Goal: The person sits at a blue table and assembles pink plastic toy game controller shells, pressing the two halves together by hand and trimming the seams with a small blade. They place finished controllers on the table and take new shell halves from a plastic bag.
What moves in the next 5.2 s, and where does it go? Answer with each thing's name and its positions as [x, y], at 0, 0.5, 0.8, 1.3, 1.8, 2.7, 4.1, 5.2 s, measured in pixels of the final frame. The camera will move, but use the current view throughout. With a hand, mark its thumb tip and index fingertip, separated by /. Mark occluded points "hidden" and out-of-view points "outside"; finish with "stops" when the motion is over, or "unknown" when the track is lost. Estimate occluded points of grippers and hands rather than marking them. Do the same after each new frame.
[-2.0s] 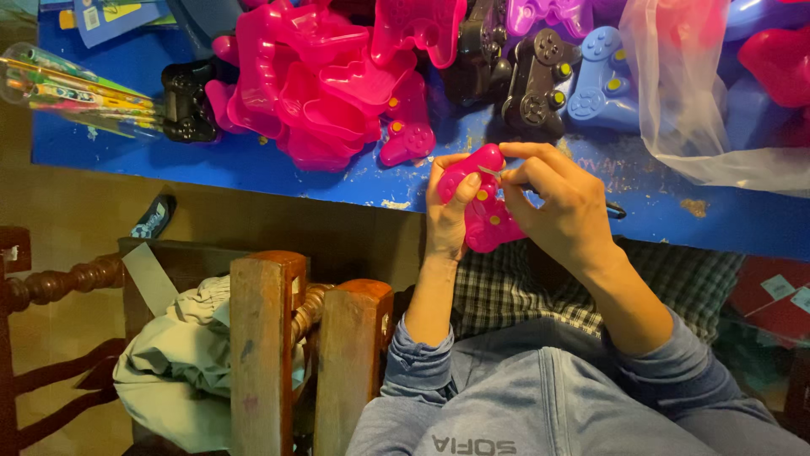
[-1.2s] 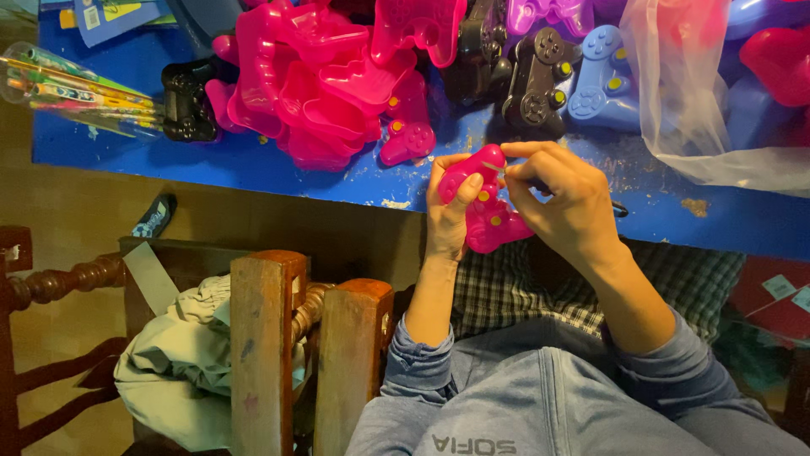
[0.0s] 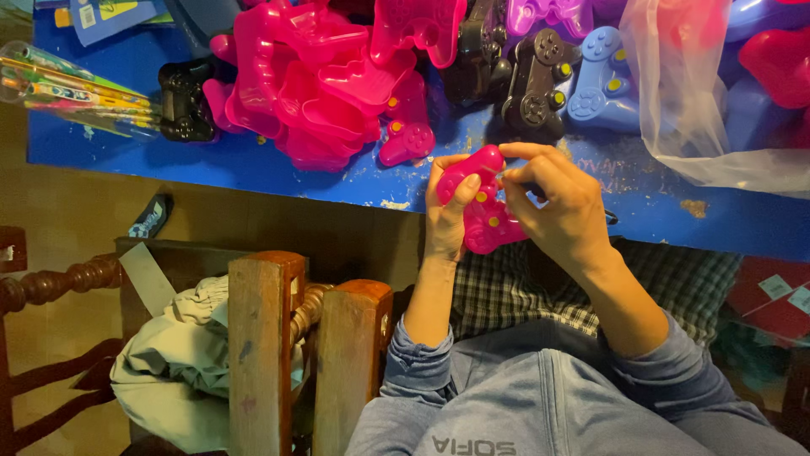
blue craft knife: [540, 193] [537, 192] [539, 192] [546, 143] [558, 175] [555, 181] [543, 189] [545, 190]
left hand: [475, 178]/[467, 160] [471, 178]/[468, 160] [470, 176]/[468, 159] [491, 179]/[477, 159] [483, 172]/[475, 157] stops
right hand: [505, 184]/[514, 180] [502, 185]/[513, 184] [506, 186]/[514, 181] [501, 144]/[521, 143] [526, 164]/[531, 158] [521, 161]/[531, 151] [509, 172]/[518, 171] [509, 175]/[519, 175]

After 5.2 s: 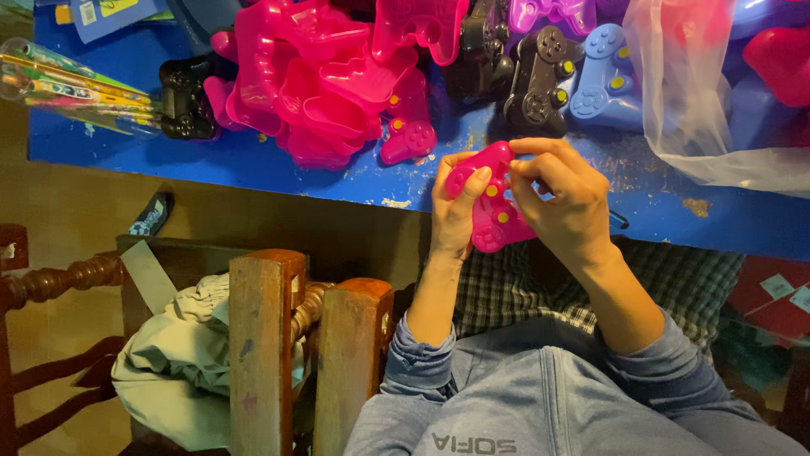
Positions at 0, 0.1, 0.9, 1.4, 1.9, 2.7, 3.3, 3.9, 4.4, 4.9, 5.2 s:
blue craft knife: [547, 189] [544, 189] [547, 187] [550, 193] [552, 192] [560, 191] stops

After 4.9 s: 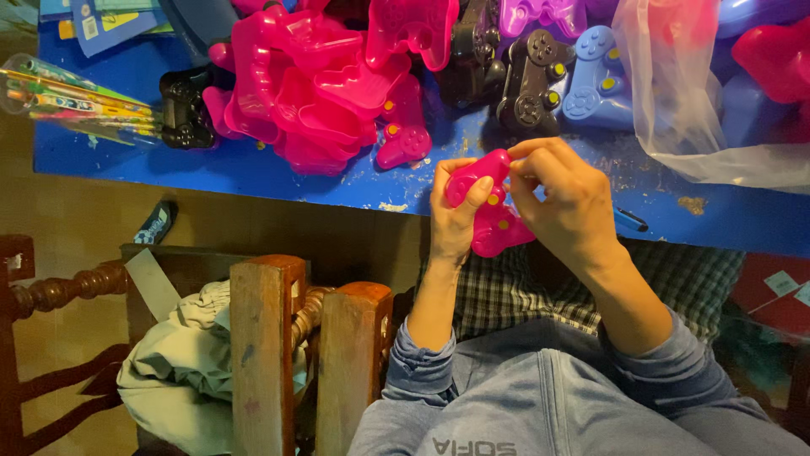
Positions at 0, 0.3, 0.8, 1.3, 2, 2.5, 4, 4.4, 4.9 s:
pink toy game controller: [487, 205] [489, 206] [489, 206] [490, 207] [478, 208] [492, 200] [506, 187] stops
blue craft knife: [557, 193] [557, 194] [553, 191] [552, 175] [580, 160] [595, 182] stops
left hand: [485, 181]/[473, 165] [489, 182]/[476, 164] [491, 183]/[477, 164] [488, 187]/[475, 166] [460, 184]/[463, 164] [519, 220]/[478, 181] [462, 209]/[441, 153] [473, 211]/[438, 165] [459, 190]/[458, 160]
right hand: [511, 174]/[521, 173] [517, 172]/[526, 170] [518, 184]/[529, 180] [505, 186]/[512, 157] [519, 151]/[525, 138] [505, 193]/[513, 162] [533, 214]/[551, 158] [535, 206]/[553, 142] [521, 224]/[546, 146]

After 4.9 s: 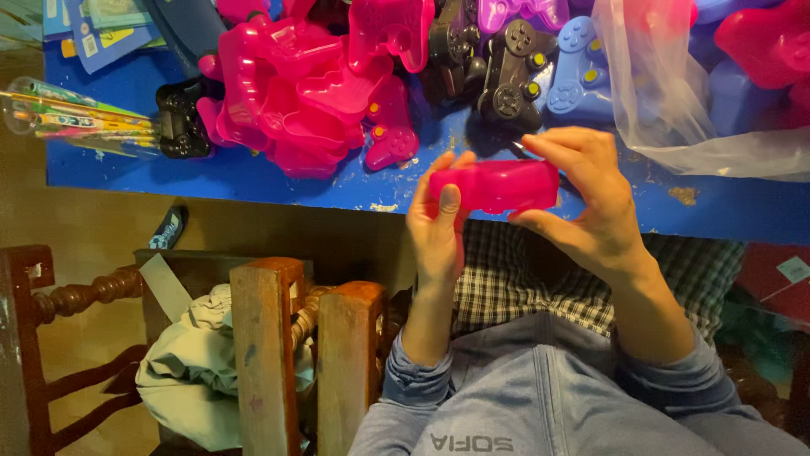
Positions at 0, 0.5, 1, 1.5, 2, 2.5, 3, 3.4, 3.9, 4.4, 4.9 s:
pink toy game controller: [495, 186] [506, 185] [484, 173] [472, 180] [468, 171] [541, 144] [792, 53] [668, 65] [646, 44] [651, 54] [651, 54]
plain pink controller back shell: [343, 89] [343, 89] [343, 89] [343, 89] [343, 89] [343, 89] [343, 89] [343, 89] [343, 89] [343, 89] [396, 108]
left hand: [450, 187]/[450, 157] [464, 188]/[486, 167] [475, 188]/[517, 177] [470, 182]/[505, 170] [436, 206]/[399, 161] [507, 209]/[490, 168] [614, 123]/[616, 78] [568, 134]/[568, 83] [588, 159]/[576, 95] [427, 155]/[410, 136] [408, 176]/[400, 151]
right hand: [511, 220]/[530, 141] [513, 223]/[526, 154] [494, 220]/[505, 147] [493, 229]/[502, 165] [530, 218]/[532, 134] [578, 176]/[611, 105] [765, 120]/outside [637, 93]/[649, 60] [664, 95]/[678, 75] [466, 149]/[455, 138] [426, 144]/[422, 121]

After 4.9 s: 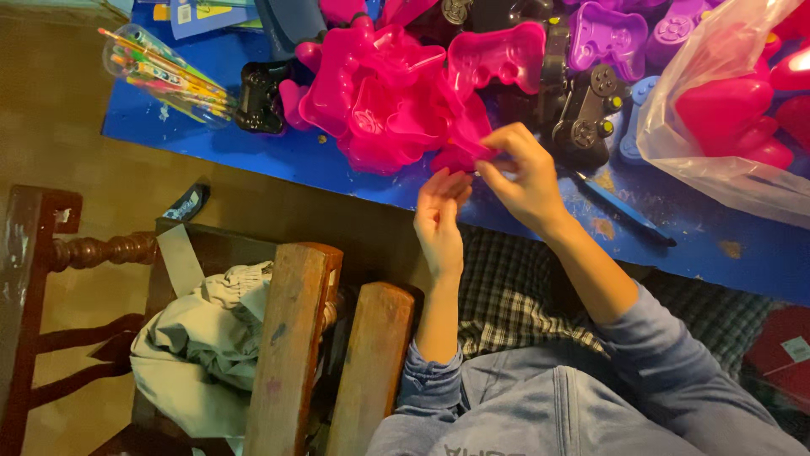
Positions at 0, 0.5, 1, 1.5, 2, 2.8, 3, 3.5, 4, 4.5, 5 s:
plain pink controller back shell: [466, 123] [533, 174] [541, 181] [613, 180] [583, 181] [586, 182] [596, 183] [596, 192] [589, 204] [540, 221] [622, 199]
pink controller front shell with yellow buttons: [496, 57] [496, 57] [496, 57] [496, 57] [477, 116] [525, 171] [527, 172] [538, 184] [554, 188] [530, 183] [510, 196]
left hand: [451, 191]/[447, 166] [478, 165]/[463, 139] [494, 179]/[501, 146] [502, 163]/[489, 140] [471, 146]/[451, 120] [459, 191]/[472, 174] [461, 194]/[475, 181] [464, 204]/[481, 195] [507, 210]/[502, 170] [506, 212]/[507, 166] [468, 197]/[507, 186]
right hand: [478, 163]/[479, 142] [562, 197]/[581, 186] [529, 213]/[562, 134] [580, 213]/[577, 164] [616, 175]/[556, 158] [601, 178]/[559, 159] [601, 182]/[561, 160] [595, 201]/[565, 173] [581, 215]/[566, 178] [534, 252]/[524, 218] [598, 210]/[612, 192]

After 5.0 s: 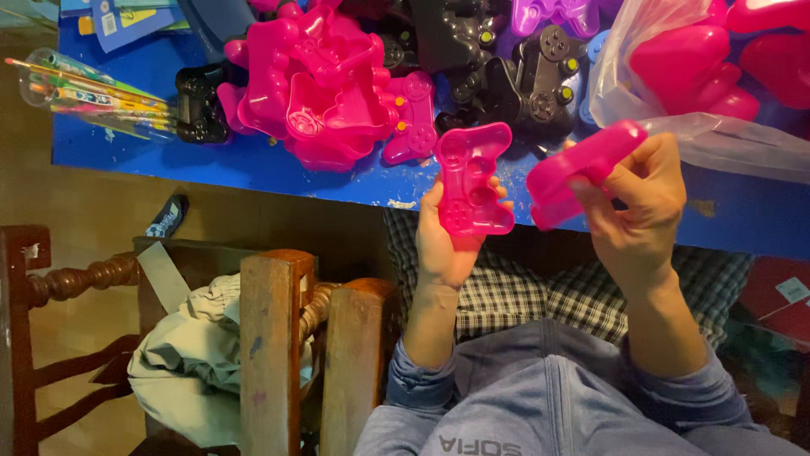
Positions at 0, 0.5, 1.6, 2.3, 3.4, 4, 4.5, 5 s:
plain pink controller back shell: [582, 171] [537, 220] [540, 155] [542, 162] [566, 154] [574, 164] [552, 182] [553, 190]
pink controller front shell with yellow buttons: [471, 180] [501, 157] [438, 179] [433, 179] [451, 196] [489, 198] [489, 191] [505, 193]
left hand: [437, 181]/[476, 164] [472, 186]/[500, 162] [405, 193]/[438, 164] [402, 196]/[442, 167] [447, 212]/[444, 174] [513, 226]/[464, 169] [506, 212]/[489, 177] [518, 217]/[487, 173]
right hand: [567, 181]/[578, 161] [522, 209]/[520, 174] [583, 145]/[521, 150] [587, 157]/[520, 146] [615, 147]/[546, 132] [622, 178]/[560, 144] [537, 209]/[561, 150] [525, 221]/[559, 170]

